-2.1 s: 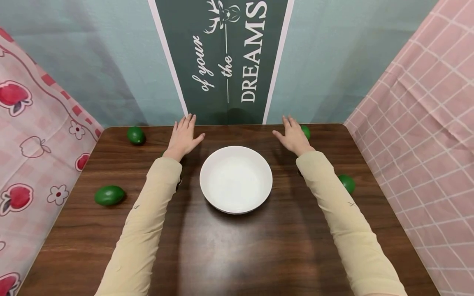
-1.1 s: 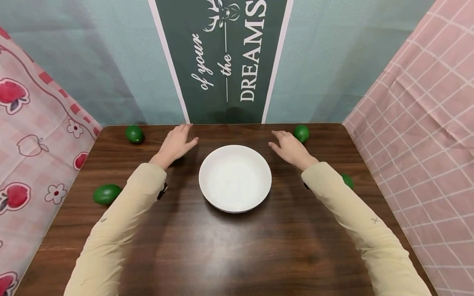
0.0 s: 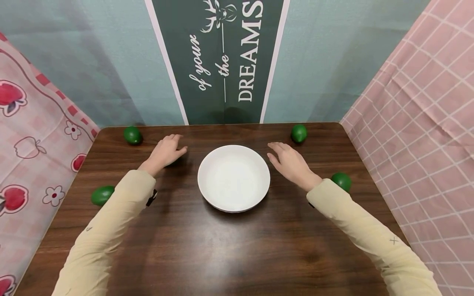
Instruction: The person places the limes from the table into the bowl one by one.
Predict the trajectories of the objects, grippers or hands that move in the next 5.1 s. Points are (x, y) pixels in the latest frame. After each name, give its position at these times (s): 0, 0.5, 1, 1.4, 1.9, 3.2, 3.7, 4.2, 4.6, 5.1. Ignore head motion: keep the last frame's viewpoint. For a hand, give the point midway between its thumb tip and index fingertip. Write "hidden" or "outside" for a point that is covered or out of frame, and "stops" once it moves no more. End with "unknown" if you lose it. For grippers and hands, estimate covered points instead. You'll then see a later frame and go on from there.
left hand: (187, 141) (182, 144) (179, 146) (178, 147) (179, 149) (179, 152) stops
right hand: (274, 150) (270, 157) (267, 163) stops

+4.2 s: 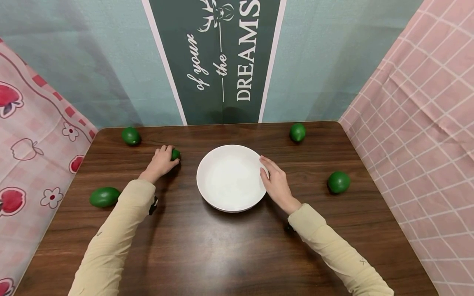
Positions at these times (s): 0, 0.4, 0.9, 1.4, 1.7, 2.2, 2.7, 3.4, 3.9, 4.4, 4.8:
green lime: (172, 155) (172, 154) (174, 154) (178, 153) (180, 152) (184, 150) (187, 148) (195, 147) (201, 147) (206, 148) (210, 148)
left hand: (178, 153) (178, 153) (180, 152) (184, 152) (186, 151) (191, 149) (194, 147) (203, 146) (209, 147) (214, 148) (219, 148)

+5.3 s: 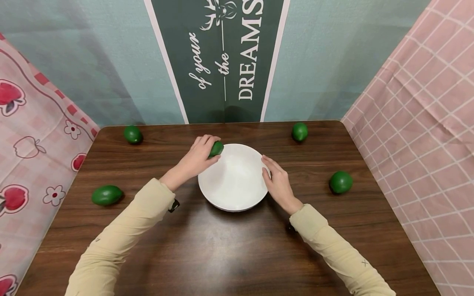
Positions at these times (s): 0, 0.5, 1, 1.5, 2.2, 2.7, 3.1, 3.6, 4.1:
green lime: (215, 148) (218, 151) (221, 153) (223, 156) (225, 162) (227, 169) stops
left hand: (224, 149) (227, 151) (230, 154) (232, 157) (234, 163) (235, 168) (236, 168) (233, 163) (228, 160)

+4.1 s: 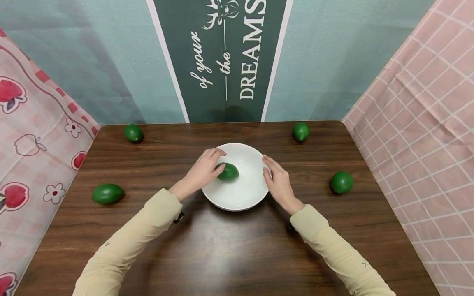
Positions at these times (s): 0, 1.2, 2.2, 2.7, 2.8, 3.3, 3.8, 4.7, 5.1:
left hand: (229, 160) (211, 156) (194, 162) (185, 163) (183, 163) (172, 161) (159, 162) (139, 166) (130, 168)

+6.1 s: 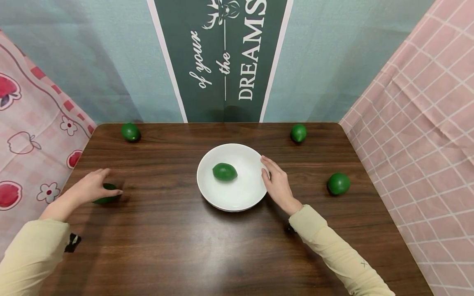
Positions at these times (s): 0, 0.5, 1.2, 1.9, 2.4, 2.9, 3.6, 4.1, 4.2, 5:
green lime: (104, 194) (105, 192) (108, 191) (118, 190) (127, 188) (136, 186) (149, 183) (154, 178) (155, 178) (164, 176)
left hand: (120, 184) (118, 191) (115, 193) (125, 193) (135, 191) (144, 188) (157, 183) (161, 179) (162, 179) (173, 179)

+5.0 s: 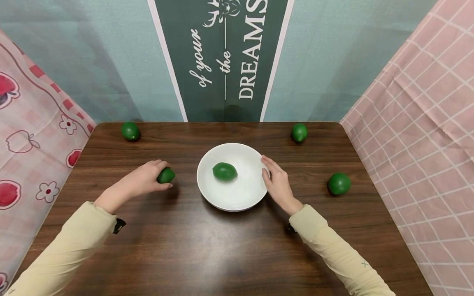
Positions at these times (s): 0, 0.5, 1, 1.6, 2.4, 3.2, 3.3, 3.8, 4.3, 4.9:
green lime: (164, 176) (170, 175) (176, 174) (185, 171) (199, 170) (212, 172) (213, 173) (218, 178) (222, 182) (240, 191)
left hand: (173, 178) (179, 178) (185, 178) (196, 174) (210, 172) (223, 175) (224, 175) (230, 181) (233, 185) (231, 189)

